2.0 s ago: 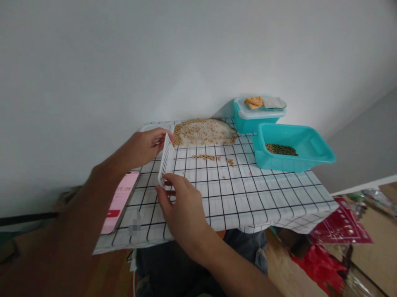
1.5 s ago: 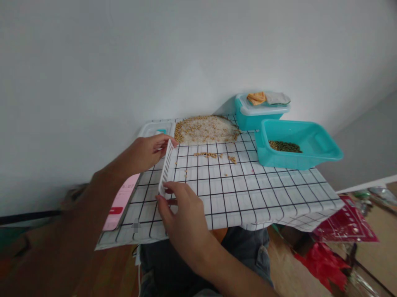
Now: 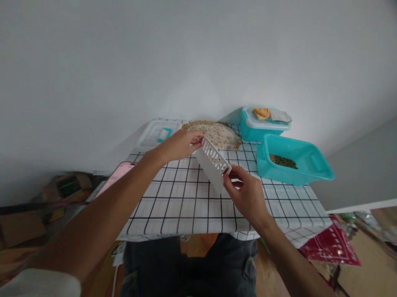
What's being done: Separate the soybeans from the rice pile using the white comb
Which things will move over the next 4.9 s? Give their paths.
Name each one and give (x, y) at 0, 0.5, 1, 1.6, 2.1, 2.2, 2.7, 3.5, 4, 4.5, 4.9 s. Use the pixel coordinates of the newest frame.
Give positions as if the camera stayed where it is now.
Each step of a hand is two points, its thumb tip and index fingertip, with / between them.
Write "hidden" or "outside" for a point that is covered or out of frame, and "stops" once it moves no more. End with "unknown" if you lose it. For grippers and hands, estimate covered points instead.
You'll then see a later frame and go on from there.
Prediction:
white slotted comb: (212, 164) (217, 145) (224, 176) (220, 156) (218, 150) (218, 151) (220, 155) (220, 161) (221, 162) (222, 164) (222, 166)
small batch of loose soybeans: (215, 161) (215, 161) (215, 161) (215, 161) (215, 161) (215, 161) (218, 162) (220, 165) (220, 166) (221, 168) (221, 170)
left hand: (205, 146)/(208, 143) (200, 141)/(198, 138) (201, 177)/(201, 174) (200, 158)/(200, 154) (200, 150)/(201, 148) (201, 151)/(201, 149) (200, 157)/(200, 155) (200, 161)/(202, 158) (200, 163)/(202, 160) (200, 166)/(201, 163) (200, 168)/(202, 164)
right hand: (226, 177)/(223, 172) (241, 149)/(237, 146) (251, 173)/(246, 166) (247, 153)/(243, 149) (239, 148)/(236, 147) (240, 150)/(236, 148) (241, 158)/(237, 156) (243, 166)/(236, 163) (244, 168)/(237, 164) (245, 171)/(238, 167) (246, 173)/(239, 169)

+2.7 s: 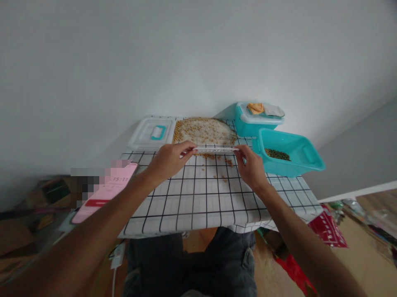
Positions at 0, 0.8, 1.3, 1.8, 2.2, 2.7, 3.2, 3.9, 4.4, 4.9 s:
white slotted comb: (216, 150) (217, 156) (217, 157) (218, 159) (219, 161) (218, 164) (219, 168) (220, 174) (221, 176) (221, 178)
small batch of loose soybeans: (214, 158) (217, 162) (217, 163) (218, 167) (218, 170) (218, 172) (218, 176) (221, 181) stops
left hand: (196, 153)/(196, 151) (196, 157)/(198, 155) (196, 159)/(198, 156) (196, 161)/(198, 159) (196, 163)/(198, 160) (197, 166)/(199, 163) (198, 169)/(199, 166) (198, 175)/(200, 171) (199, 178)/(201, 173) (197, 180)/(201, 176)
right hand: (237, 153)/(233, 150) (239, 160)/(232, 157) (240, 162)/(233, 159) (241, 165)/(234, 161) (242, 167)/(235, 163) (244, 170)/(237, 166) (245, 174)/(238, 169) (248, 179)/(240, 174) (249, 183)/(240, 176) (249, 185)/(240, 179)

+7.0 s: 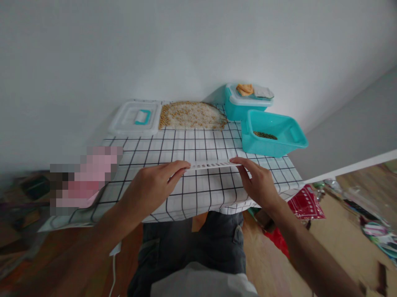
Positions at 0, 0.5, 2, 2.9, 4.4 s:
white slotted comb: (212, 167) (210, 157) (209, 213) (205, 187) (208, 177)
left hand: (184, 173)/(190, 167) (184, 166)/(189, 155) (174, 223)/(187, 215) (184, 194)/(185, 188) (184, 182)/(185, 175)
right hand: (240, 167)/(231, 161) (240, 160)/(231, 154) (250, 215)/(237, 204) (236, 180)/(233, 184) (243, 175)/(237, 172)

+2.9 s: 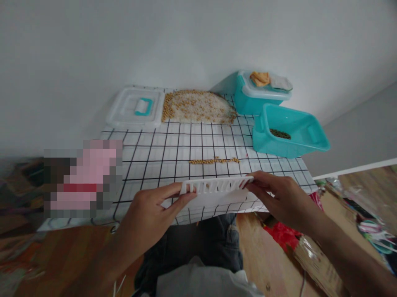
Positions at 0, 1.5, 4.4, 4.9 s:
white slotted comb: (216, 191) (221, 183) outside outside
open teal bin with soybeans: (290, 132) (290, 132) (226, 263) (218, 271)
teal latch clip: hidden hidden (146, 273) (155, 263)
left hand: (192, 198)/(193, 191) (194, 188)/(195, 180) (157, 287)/(168, 245) (165, 286)/(166, 254)
right hand: (250, 186)/(246, 189) (261, 182)/(253, 178) (315, 264)/(306, 271) (322, 248)/(298, 254)

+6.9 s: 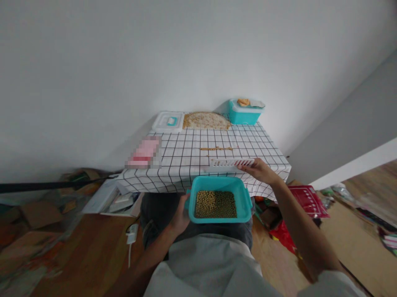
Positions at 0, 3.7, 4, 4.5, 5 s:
open teal bin with soybeans: (220, 200) hidden hidden hidden (237, 170)
teal latch clip: (187, 200) (186, 177) (196, 176) (209, 172) (208, 167)
left hand: (191, 198)/(194, 197) (188, 175)/(197, 171) (199, 175)/(200, 164) (219, 172)/(216, 162) (217, 164)/(215, 160)

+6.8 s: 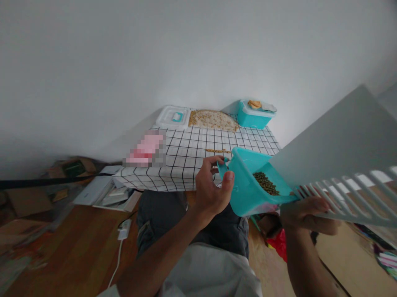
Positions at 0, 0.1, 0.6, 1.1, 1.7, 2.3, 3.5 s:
white slotted comb: (344, 161) (349, 165) (351, 164) (340, 164) (336, 157) (329, 158) (335, 157)
left hand: (232, 172)/(227, 163) (231, 173)/(229, 164) (233, 183)/(233, 167) (237, 172)/(231, 163) (235, 166)/(231, 162) (233, 163)/(231, 159) (232, 168)/(230, 160)
right hand: (318, 200)/(306, 204) (323, 201)/(311, 206) (327, 206)/(315, 204) (308, 193)/(294, 187) (307, 197)/(294, 199) (301, 196)/(289, 197) (306, 197)/(292, 197)

